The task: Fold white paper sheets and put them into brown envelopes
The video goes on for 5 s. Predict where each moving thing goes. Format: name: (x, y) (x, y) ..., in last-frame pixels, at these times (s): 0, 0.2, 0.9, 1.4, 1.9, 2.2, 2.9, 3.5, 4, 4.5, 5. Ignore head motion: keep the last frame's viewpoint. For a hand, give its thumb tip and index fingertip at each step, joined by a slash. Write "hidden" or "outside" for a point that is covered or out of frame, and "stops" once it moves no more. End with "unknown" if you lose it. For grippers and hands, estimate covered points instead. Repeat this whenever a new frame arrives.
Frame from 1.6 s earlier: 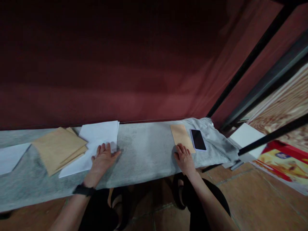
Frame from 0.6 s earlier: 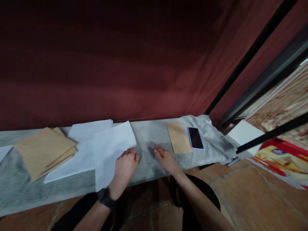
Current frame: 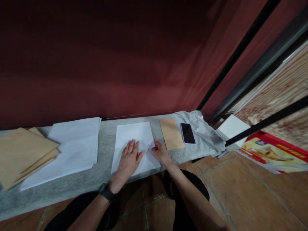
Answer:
left hand: (143, 153)/(140, 144) (144, 155)/(141, 145) (125, 142)/(120, 134) (132, 141)/(134, 133) (127, 138)/(122, 131) (130, 144)/(126, 136) (127, 165)/(123, 151) (122, 165)/(127, 162) (117, 144)/(117, 142) (118, 154)/(117, 148) (115, 155)/(113, 148)
right hand: (153, 149)/(149, 143) (153, 145)/(152, 138) (147, 144)/(151, 136) (131, 135)/(131, 130) (143, 129)/(146, 123) (146, 138)/(149, 131) (152, 159)/(153, 148) (161, 153)/(154, 145) (152, 144)/(150, 144) (152, 145)/(152, 138) (152, 147)/(150, 139)

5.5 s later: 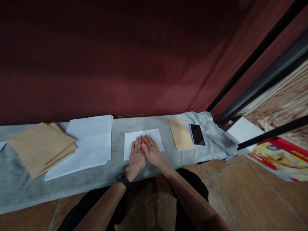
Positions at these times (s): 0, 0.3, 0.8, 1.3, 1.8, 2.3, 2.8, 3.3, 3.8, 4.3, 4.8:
left hand: (145, 150)/(145, 138) (141, 150)/(138, 139) (135, 150)/(128, 141) (144, 161)/(146, 148) (139, 159)/(134, 148) (146, 148)/(147, 138) (141, 143)/(136, 135) (141, 142)/(137, 134) (134, 143)/(127, 136) (142, 145)/(142, 136) (136, 143)/(131, 135)
right hand: (143, 146)/(143, 138) (144, 149)/(146, 139) (155, 147)/(158, 137) (145, 161)/(146, 148) (153, 156)/(159, 144) (144, 144)/(145, 136) (149, 141)/(153, 132) (144, 141)/(145, 133) (154, 137)/(156, 131) (143, 142)/(143, 135) (149, 137)/(154, 130)

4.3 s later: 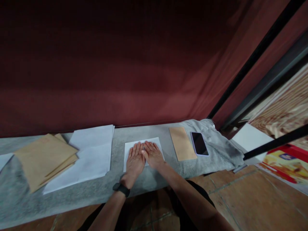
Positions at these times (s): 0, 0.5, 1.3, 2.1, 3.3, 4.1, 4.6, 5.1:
white paper sheet: (143, 153) (143, 153) (143, 153) (143, 153) (143, 153) (143, 152) (151, 142) (142, 153)
left hand: (142, 155)/(142, 145) (136, 153)/(132, 144) (143, 159)/(141, 149) (143, 165)/(141, 153) (133, 150)/(127, 145) (131, 149)/(132, 146) (143, 150)/(143, 147) (130, 153)/(122, 140)
right hand: (143, 152)/(143, 144) (150, 147)/(155, 139) (147, 157)/(150, 146) (149, 161)/(150, 150) (152, 147)/(157, 139) (138, 166)/(139, 150) (163, 137)/(158, 135) (160, 155)/(159, 146)

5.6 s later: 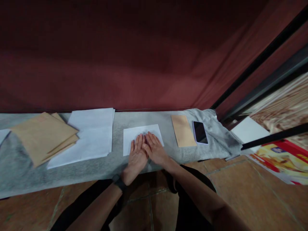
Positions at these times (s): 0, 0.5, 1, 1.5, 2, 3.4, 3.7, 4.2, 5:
left hand: (145, 148)/(145, 137) (141, 151)/(137, 140) (135, 148)/(130, 139) (141, 141)/(142, 131) (135, 138)/(131, 129) (136, 139)/(132, 130) (136, 139)/(132, 130) (140, 149)/(139, 139) (147, 155)/(147, 143)
right hand: (145, 145)/(146, 136) (148, 151)/(151, 138) (156, 141)/(161, 133) (141, 138)/(142, 131) (149, 132)/(152, 125) (150, 133)/(154, 125) (158, 134)/(162, 126) (145, 151)/(147, 139) (151, 149)/(150, 139)

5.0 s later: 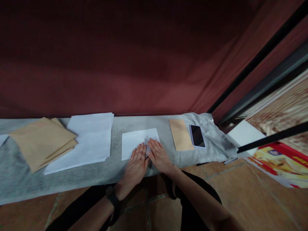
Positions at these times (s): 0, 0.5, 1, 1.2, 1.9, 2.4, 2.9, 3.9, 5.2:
left hand: (146, 159)/(146, 147) (141, 161)/(137, 149) (144, 146)/(143, 137) (142, 145)/(143, 135) (140, 141)/(137, 133) (134, 144)/(129, 135) (142, 156)/(141, 144) (141, 158)/(141, 146) (144, 152)/(143, 142)
right hand: (149, 154)/(148, 143) (151, 155)/(155, 143) (144, 142)/(142, 136) (143, 142)/(142, 135) (144, 138)/(147, 131) (150, 139)/(155, 131) (144, 151)/(144, 141) (154, 153)/(155, 141) (141, 142)/(143, 135)

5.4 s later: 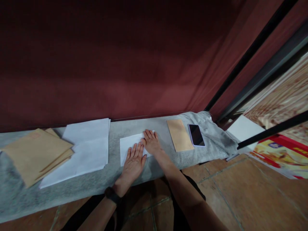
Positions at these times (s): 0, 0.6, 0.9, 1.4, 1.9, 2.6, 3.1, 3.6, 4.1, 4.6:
left hand: (145, 156)/(143, 146) (144, 159)/(145, 148) (140, 155)/(139, 146) (132, 146)/(126, 140) (143, 145)/(142, 137) (139, 145)/(138, 137) (132, 146)/(128, 138) (132, 147)/(128, 137) (138, 154)/(136, 144) (144, 170)/(143, 156)
right hand: (142, 139)/(144, 133) (145, 138)/(145, 133) (138, 148)/(139, 140) (146, 143)/(150, 135) (147, 144)/(151, 135) (142, 144)/(145, 135) (151, 142)/(155, 134) (145, 153)/(147, 142) (152, 154)/(153, 144) (150, 163)/(149, 152)

